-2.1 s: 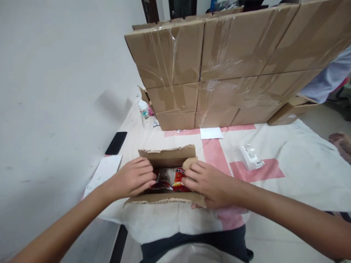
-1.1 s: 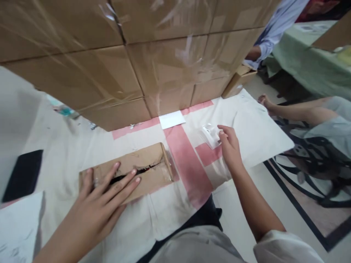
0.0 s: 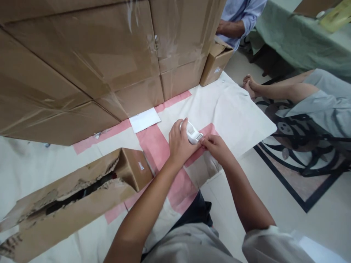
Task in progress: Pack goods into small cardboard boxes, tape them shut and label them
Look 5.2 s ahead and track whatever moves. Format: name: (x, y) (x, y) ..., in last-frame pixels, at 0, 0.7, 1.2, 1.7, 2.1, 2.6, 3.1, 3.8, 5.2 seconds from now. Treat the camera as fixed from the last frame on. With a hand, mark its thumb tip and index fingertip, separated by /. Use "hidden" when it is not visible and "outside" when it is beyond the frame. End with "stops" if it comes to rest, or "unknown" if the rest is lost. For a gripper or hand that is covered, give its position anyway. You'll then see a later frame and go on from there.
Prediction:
small cardboard box with torn flaps: (77, 205) (77, 205) (66, 207) (82, 197) (93, 192) (86, 195) (94, 193) (94, 193) (85, 192)
white label sheet: (145, 120) (145, 120) (145, 120) (145, 120) (145, 120) (145, 120) (145, 120) (145, 120) (169, 156)
strip of clear tape: (202, 139) (161, 210) outside (77, 195) (86, 191) (84, 196) (84, 196) hidden hidden
left hand: (202, 139)/(187, 119) (163, 216)/(162, 207) outside (71, 204)/(72, 203) (83, 198)/(79, 182) (74, 187)/(82, 173) (83, 187)/(84, 171) (73, 184)/(85, 171) (152, 199)/(133, 182)
right hand: (200, 138)/(204, 145) (165, 209)/(157, 215) (97, 216)/(58, 206) (104, 193)/(76, 177) (106, 192)/(80, 178) (101, 195)/(78, 179) (142, 132)/(142, 126) (143, 128)/(146, 123) (174, 159)/(186, 140)

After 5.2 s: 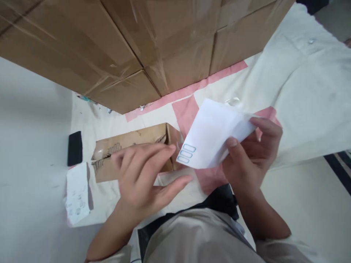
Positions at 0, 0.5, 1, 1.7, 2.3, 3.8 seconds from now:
white label sheet: (215, 134) (223, 148) (226, 154) (195, 144) (197, 141) (185, 97)
small label sticker: (183, 159) (184, 164) (184, 166) (149, 147) (152, 149) (155, 148)
left hand: (193, 172)/(180, 150) (194, 163)/(189, 144) (187, 165)/(187, 145) (142, 146)/(149, 144) (146, 147)/(152, 148) (151, 148)/(152, 144)
right hand: (227, 137)/(250, 116) (203, 155)/(197, 146) (197, 163)/(194, 167) (197, 148)/(193, 148) (203, 153)/(197, 147) (181, 102)/(180, 95)

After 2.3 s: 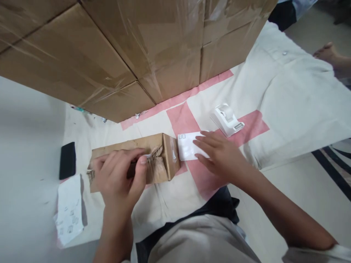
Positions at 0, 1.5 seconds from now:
white label sheet: (192, 146) (178, 104)
right hand: (198, 158)/(192, 152) (175, 109)/(173, 103)

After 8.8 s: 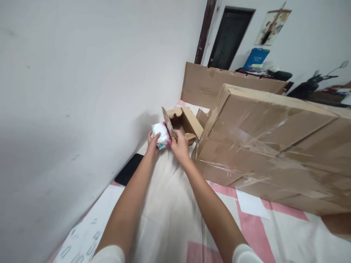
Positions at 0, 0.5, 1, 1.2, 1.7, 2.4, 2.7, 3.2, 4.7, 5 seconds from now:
small cardboard box with glossy taped flaps: (183, 124) (208, 253) outside outside outside outside outside outside stops
pink and white wipes pack: (161, 136) (173, 171) (200, 246) outside outside hidden hidden hidden hidden hidden
right hand: (174, 139)/(171, 132) outside outside outside outside outside/(251, 242) outside outside outside outside

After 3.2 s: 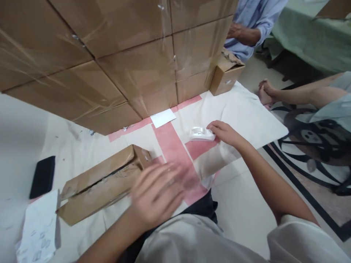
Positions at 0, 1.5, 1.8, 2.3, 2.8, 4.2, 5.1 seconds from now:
strip of clear tape: hidden hidden (218, 133) (142, 208) (109, 210) (38, 237) (97, 174)
left hand: (177, 187)/(183, 177) (207, 140)/(197, 122) (207, 143)/(199, 130) (138, 213)/(135, 216) (110, 218)/(103, 220) (46, 240)/(41, 252) (96, 173)/(96, 173)
right hand: (210, 127)/(208, 132) (218, 128)/(221, 132) (216, 132)/(219, 140) (150, 204)/(146, 210) (114, 217)/(109, 225) (111, 189)/(93, 174) (124, 166)/(119, 156)

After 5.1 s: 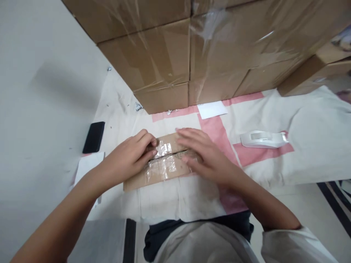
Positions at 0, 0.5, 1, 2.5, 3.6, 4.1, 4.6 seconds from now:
white label sheet: (212, 110) (211, 110) (208, 111) (220, 119) (205, 127) (216, 116) (213, 111)
strip of clear tape: (158, 152) (167, 157) hidden hidden hidden hidden hidden
small label sticker: hidden hidden (189, 108) hidden (191, 108) (172, 113) (155, 122)
left hand: (156, 150)/(154, 150) (156, 145)/(152, 138) (200, 115)/(195, 100) (217, 113)/(214, 108) (191, 108)/(183, 112) (173, 115)/(167, 117) (153, 124)/(149, 126)
right hand: (187, 152)/(180, 139) (218, 113)/(223, 105) (224, 115)/(223, 101) (230, 117)/(222, 113) (209, 127)/(208, 113) (204, 125)/(204, 116) (201, 113)/(203, 105)

